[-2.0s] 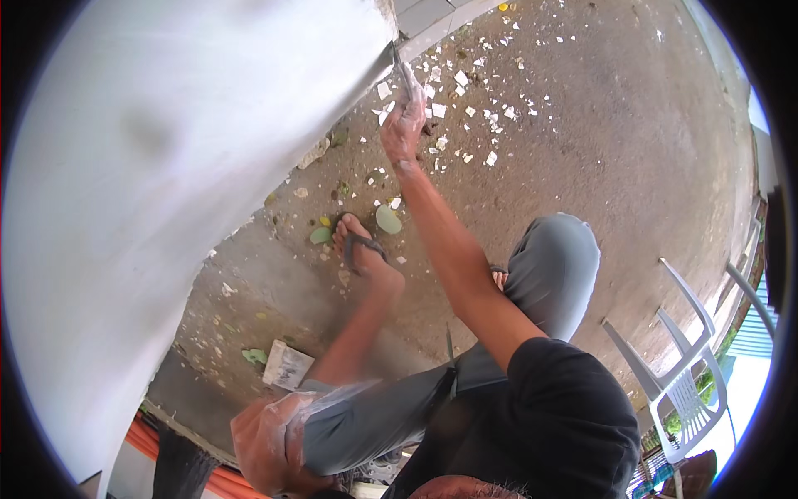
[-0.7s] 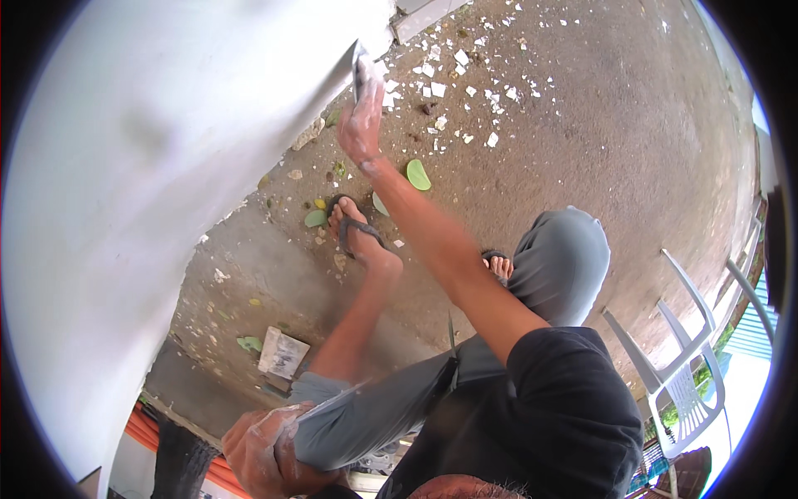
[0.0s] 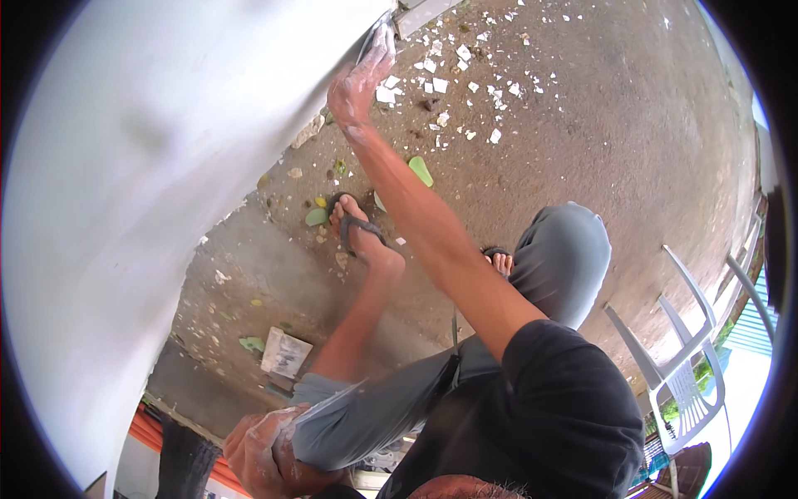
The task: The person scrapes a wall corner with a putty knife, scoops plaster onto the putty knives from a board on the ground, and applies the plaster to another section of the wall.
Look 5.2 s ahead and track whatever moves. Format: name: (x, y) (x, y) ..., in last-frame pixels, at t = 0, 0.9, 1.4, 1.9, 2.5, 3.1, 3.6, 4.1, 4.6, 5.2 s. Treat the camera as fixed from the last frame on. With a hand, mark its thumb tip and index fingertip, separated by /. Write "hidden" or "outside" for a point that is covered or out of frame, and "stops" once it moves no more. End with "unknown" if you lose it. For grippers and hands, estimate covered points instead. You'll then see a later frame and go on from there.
flat metal putty knife: (373, 39) (382, 54) (377, 64) (392, 57) (347, 88) (359, 54) (356, 73) (357, 71) (354, 75) (341, 85)
flat metal putty knife: (322, 403) (323, 404) (326, 402) (325, 400) (325, 407) hidden hidden hidden hidden (261, 299)
left hand: (365, 204)/(345, 202) (349, 205)/(342, 209) stops
right hand: (352, 68)/(378, 33) (369, 89)/(382, 51) (377, 78)/(373, 59) (377, 86)/(386, 46) (359, 102)/(358, 65) (362, 86)/(369, 46) (344, 108)/(354, 74) (352, 100)/(357, 78) (337, 107)/(350, 75) (343, 111)/(360, 86)

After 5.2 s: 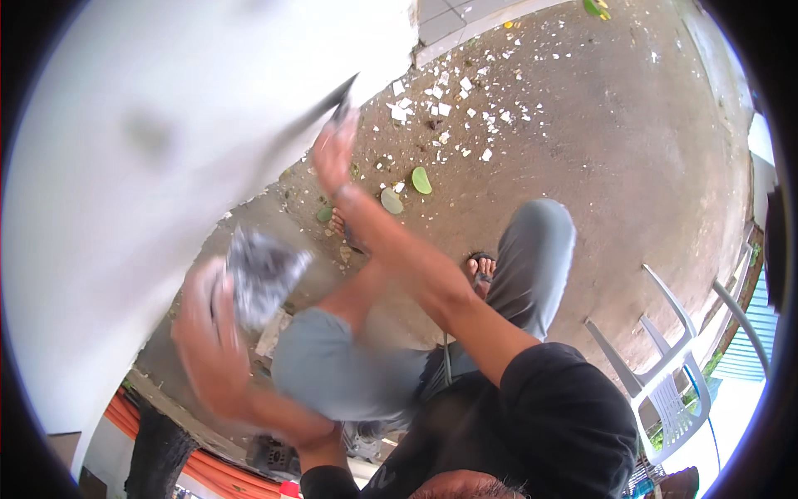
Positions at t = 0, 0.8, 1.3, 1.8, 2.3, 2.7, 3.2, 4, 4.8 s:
flat metal putty knife: (344, 100) (688, 353) (709, 404) (650, 374) outside outside outside (305, 491) (293, 487)
flat metal putty knife: (264, 274) outside outside outside outside outside outside outside outside
left hand: (277, 226)/(272, 226) outside outside outside outside outside outside outside outside
right hand: (344, 122)/(359, 102) (687, 370)/(688, 348) (712, 417)/(717, 387) (674, 380)/(671, 358) outside outside outside (304, 490)/(310, 492) (291, 491)/(282, 484)

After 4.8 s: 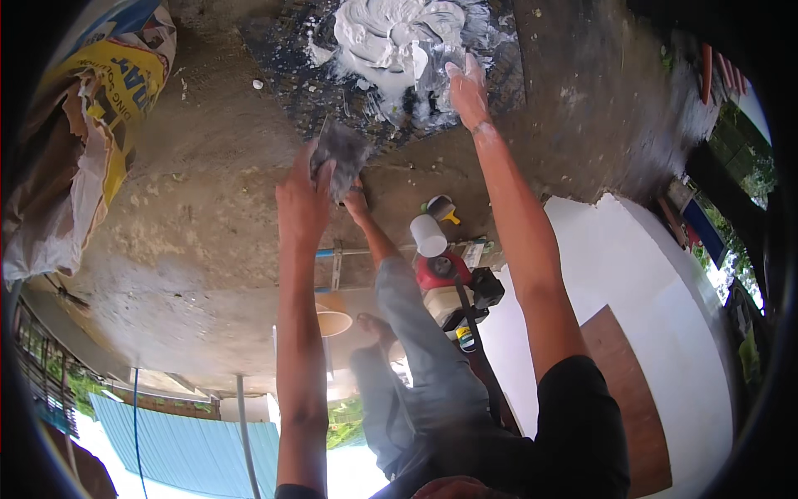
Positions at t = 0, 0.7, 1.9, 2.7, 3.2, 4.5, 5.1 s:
flat metal putty knife: (443, 67) (414, 65) (472, 117) (452, 150) (442, 385) (390, 471) (422, 439)
flat metal putty knife: (340, 155) (369, 81) (393, 125) (404, 243) (331, 419) (389, 461) (436, 435)
left hand: (330, 160)/(314, 144) (364, 78)/(350, 73) (364, 122)/(360, 95) (359, 260)/(350, 212) (315, 434)/(301, 423) (393, 459)/(386, 458) (443, 434)/(441, 433)
right hand: (452, 64)/(468, 53) (414, 63)/(425, 44) (509, 133)/(501, 134) (479, 174)/(479, 155) (471, 390)/(461, 376) (392, 475)/(390, 475) (418, 443)/(418, 440)

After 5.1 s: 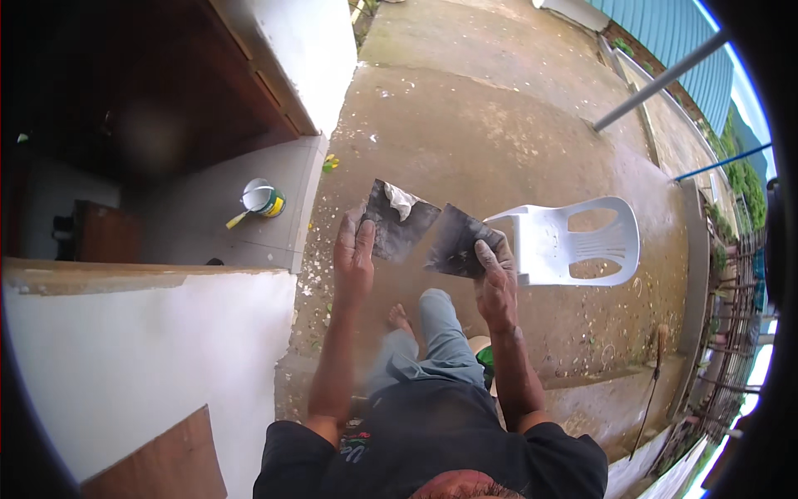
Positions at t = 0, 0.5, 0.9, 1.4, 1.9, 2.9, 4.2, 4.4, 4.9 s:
flat metal putty knife: (461, 242) (309, 237) (276, 289) (309, 301) (310, 286) (292, 285) (290, 294) (304, 286) (302, 278)
flat metal putty knife: (398, 221) (289, 262) (288, 363) (302, 351) (297, 333) (293, 337) (293, 335) (293, 340) (299, 351)
left hand: (369, 224)/(369, 204) (285, 275)/(273, 262) (288, 374)/(279, 364) (299, 358)/(300, 358) (297, 342)/(293, 341) (292, 345)/(287, 345) (291, 343)/(287, 342) (291, 348)/(287, 348) (296, 357)/(291, 358)
right hand: (484, 242)/(475, 231) (318, 227)/(311, 227) (281, 276)/(276, 275) (314, 296)/(311, 294) (313, 283)/(312, 282) (292, 285)/(290, 284) (294, 295)/(292, 294) (308, 289)/(304, 286) (303, 281)/(299, 276)

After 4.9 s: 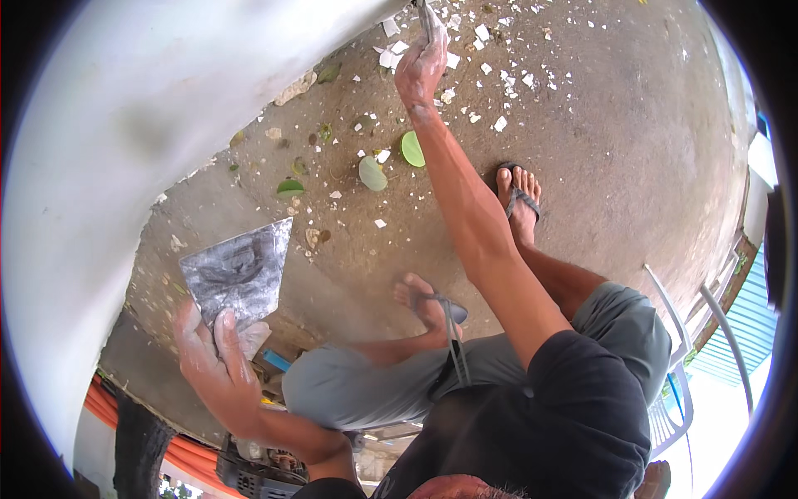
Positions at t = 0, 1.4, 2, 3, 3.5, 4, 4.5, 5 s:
flat metal putty knife: (426, 21) (376, 26) (418, 23) (424, 20) (405, 37) (411, 20) (400, 29) (301, 81)
flat metal putty knife: (239, 273) (246, 285) (248, 283) (277, 242) (261, 241) (252, 273) (256, 249) (262, 241)
left hand: (218, 313)/(196, 293) (227, 325)/(205, 306) (226, 324)/(206, 307) (248, 283)/(227, 256) (235, 280)/(223, 257) (232, 311)/(217, 296) (232, 286)/(218, 263) (232, 281)/(217, 256)
right hand: (424, 31)/(425, 9) (366, 40)/(377, 10) (408, 36)/(419, 5) (423, 18)/(414, 16) (408, 48)/(404, 34) (399, 30)/outside (393, 57)/(399, 18) (327, 98)/(313, 61)

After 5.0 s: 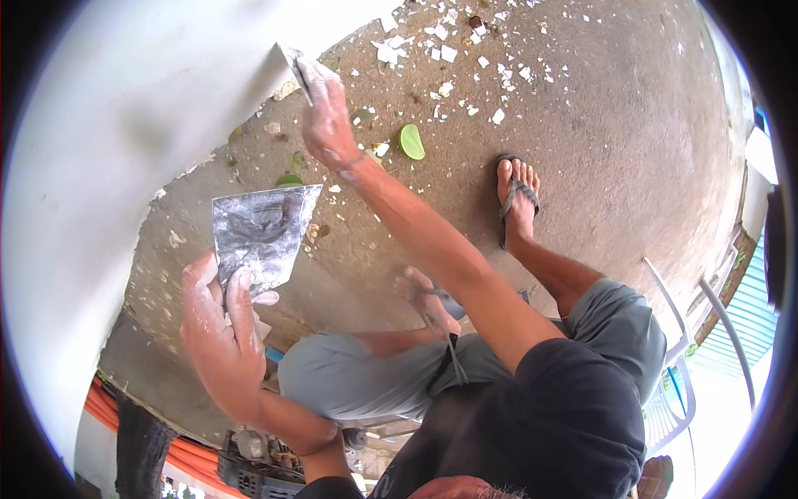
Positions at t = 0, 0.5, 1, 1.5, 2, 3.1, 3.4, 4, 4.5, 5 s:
flat metal putty knife: (299, 75) (306, 70) (397, 23) (293, 53) (404, 21) (406, 32) (392, 14) (427, 4) (330, 57) (321, 51)
flat metal putty knife: (262, 236) (255, 241) (258, 241) (256, 241) (249, 252) (254, 246) (252, 251) (253, 250) (261, 231) (255, 236)
left hand: (231, 277)/(215, 251) (228, 283)/(212, 257) (231, 281)/(216, 257) (229, 278)/(217, 254) (226, 290)/(213, 270) (233, 281)/(220, 260) (229, 285)/(216, 263) (229, 287)/(216, 264) (232, 271)/(217, 245) (232, 278)/(217, 253)
right hand: (326, 92)/(312, 55) (309, 90)/(306, 66) (406, 22)/(404, 29) (283, 88)/(296, 51) (410, 25)/(405, 28) (415, 40)/(395, 33) (393, 21)/(381, 11) (434, 14)/outside (333, 80)/(330, 54) (331, 70)/(325, 46)

